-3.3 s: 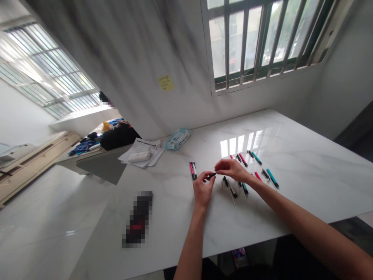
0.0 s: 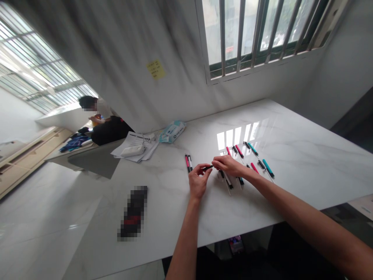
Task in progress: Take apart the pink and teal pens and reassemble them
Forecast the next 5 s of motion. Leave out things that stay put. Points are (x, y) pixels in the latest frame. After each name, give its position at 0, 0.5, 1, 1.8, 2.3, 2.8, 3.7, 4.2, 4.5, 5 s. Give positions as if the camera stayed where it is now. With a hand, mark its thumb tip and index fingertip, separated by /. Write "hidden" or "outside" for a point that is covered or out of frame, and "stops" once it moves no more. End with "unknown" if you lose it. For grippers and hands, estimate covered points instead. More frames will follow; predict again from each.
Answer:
pink pen barrel: (228, 151) (228, 151) (228, 151) (229, 152) (209, 169) (207, 168) (209, 169) stops
black pen grip section: (208, 167) (206, 166) (208, 165) (203, 163) (202, 163) (202, 165) (205, 165) stops
right hand: (213, 163)/(218, 169) (211, 168)/(215, 170) (214, 164)/(213, 163) (232, 158)/(221, 146) (213, 178)/(201, 161) (217, 164)/(212, 152) (220, 156)/(217, 150) (217, 156)/(214, 152) (214, 161)/(214, 157) (229, 153)/(228, 157)

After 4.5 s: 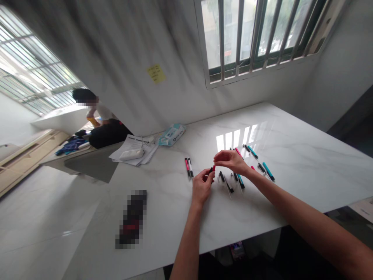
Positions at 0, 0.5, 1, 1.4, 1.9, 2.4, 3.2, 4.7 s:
pink pen barrel: (213, 172) (211, 172) (205, 170) (207, 170) (208, 171) (204, 170) (206, 170) (209, 170)
black pen grip section: (210, 171) (208, 170) (202, 169) (205, 169) (206, 170) (201, 169) (205, 171) (221, 151)
thin pen ink refill: hidden hidden hidden (221, 154) (214, 154) (208, 157) (216, 159) (220, 162)
left hand: (215, 172)/(216, 172) (213, 171)/(213, 170) (207, 169)/(207, 168) (210, 170)/(209, 169) (210, 171)/(210, 169) (206, 169)/(205, 166) (208, 170)/(207, 168) (212, 171)/(212, 170)
right hand: (215, 165)/(215, 160) (229, 156)/(228, 161) (226, 157)/(225, 161) (221, 152)/(217, 146) (211, 161)/(210, 161) (224, 156)/(221, 157) (223, 152)/(224, 148) (225, 150)/(224, 147)

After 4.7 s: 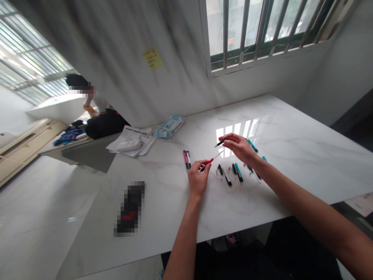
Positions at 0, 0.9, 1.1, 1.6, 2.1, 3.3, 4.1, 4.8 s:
pink pen barrel: (206, 163) (201, 163) (202, 163) (208, 164) (212, 154) stops
black pen grip section: (220, 144) (226, 148) (224, 150) (219, 156) (219, 151) (218, 153) stops
left hand: (210, 164)/(210, 163) (203, 163)/(205, 161) (204, 163)/(206, 161) (210, 165)/(212, 163) (214, 156)/(218, 153) (215, 156)/(214, 155) (215, 156)/(215, 154) (215, 156)/(215, 152)
right hand: (224, 143)/(223, 140) (227, 150)/(223, 146) (226, 152)/(221, 148) (219, 158)/(218, 158) (219, 150)/(218, 151) (222, 151)/(222, 153) (221, 152)/(220, 154) (222, 151)/(220, 148)

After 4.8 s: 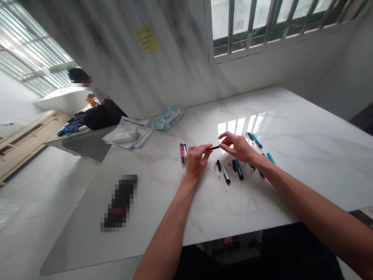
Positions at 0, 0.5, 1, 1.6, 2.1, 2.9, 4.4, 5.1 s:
pink pen barrel: (207, 150) (208, 150) (208, 150) (208, 152) (208, 152) (207, 153) hidden (201, 161)
black pen grip section: (215, 148) (215, 147) (215, 148) (215, 148) (216, 149) (215, 150) (213, 153) (210, 158)
left hand: (212, 151)/(213, 146) (212, 151)/(214, 147) (211, 152)/(212, 146) (212, 152)/(214, 149) (213, 153)/(214, 151) (213, 154)/(213, 146) (212, 157)/(213, 152) (194, 149)/(199, 146)
right hand: (220, 146)/(218, 142) (219, 145)/(218, 148) (219, 144)/(223, 153) (218, 149)/(217, 147) (219, 149)/(218, 147) (219, 147)/(221, 150) (216, 152)/(219, 155) (211, 158)/(213, 160)

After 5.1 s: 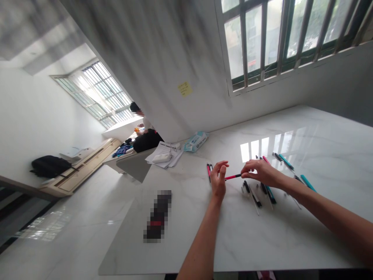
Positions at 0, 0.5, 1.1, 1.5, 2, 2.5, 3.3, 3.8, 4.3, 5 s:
pink pen barrel: (230, 177) (232, 164) (218, 168) (215, 166) stops
black pen grip section: (238, 176) (244, 166) (226, 173) (216, 178) (216, 178) (216, 178) (216, 178) hidden hidden hidden
black pen grip section: hidden hidden (262, 161) (262, 161) (262, 161) (263, 159) (241, 166) (238, 166) stops
left hand: (224, 166)/(228, 163) (203, 166)/(209, 169) (203, 164)/(209, 169) (204, 164)/(209, 168) (212, 163)/(216, 171) (220, 164)/(223, 170) (242, 168)/(240, 167) (238, 169)/(239, 165) stops
right hand: (240, 175)/(242, 178) (245, 168)/(243, 167) (222, 175)/(220, 170) (221, 175)/(218, 173) (268, 159)/(257, 147) (267, 162)/(256, 151) (252, 165)/(246, 157) (258, 160)/(257, 158) (263, 152)/(259, 152) (259, 160)/(255, 160)

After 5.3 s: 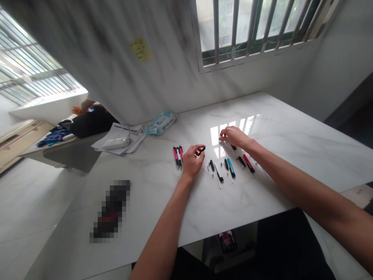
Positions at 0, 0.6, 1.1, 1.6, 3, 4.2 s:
black pen grip section: (202, 149) (206, 149) (206, 149) (206, 150) (204, 150) (194, 144)
small metal pen tip: (220, 138) (211, 144) (209, 148) (210, 150) (208, 150) (193, 142)
left hand: (203, 152)/(206, 147) (207, 151)/(207, 148) (209, 152)/(209, 150) (208, 152)/(208, 150) (208, 152)/(203, 146) (199, 146)/(196, 144)
right hand: (221, 138)/(221, 138) (212, 146)/(211, 143) (211, 149)/(211, 146) (211, 150)/(210, 151) (208, 151)/(211, 152) (235, 148)/(223, 136)

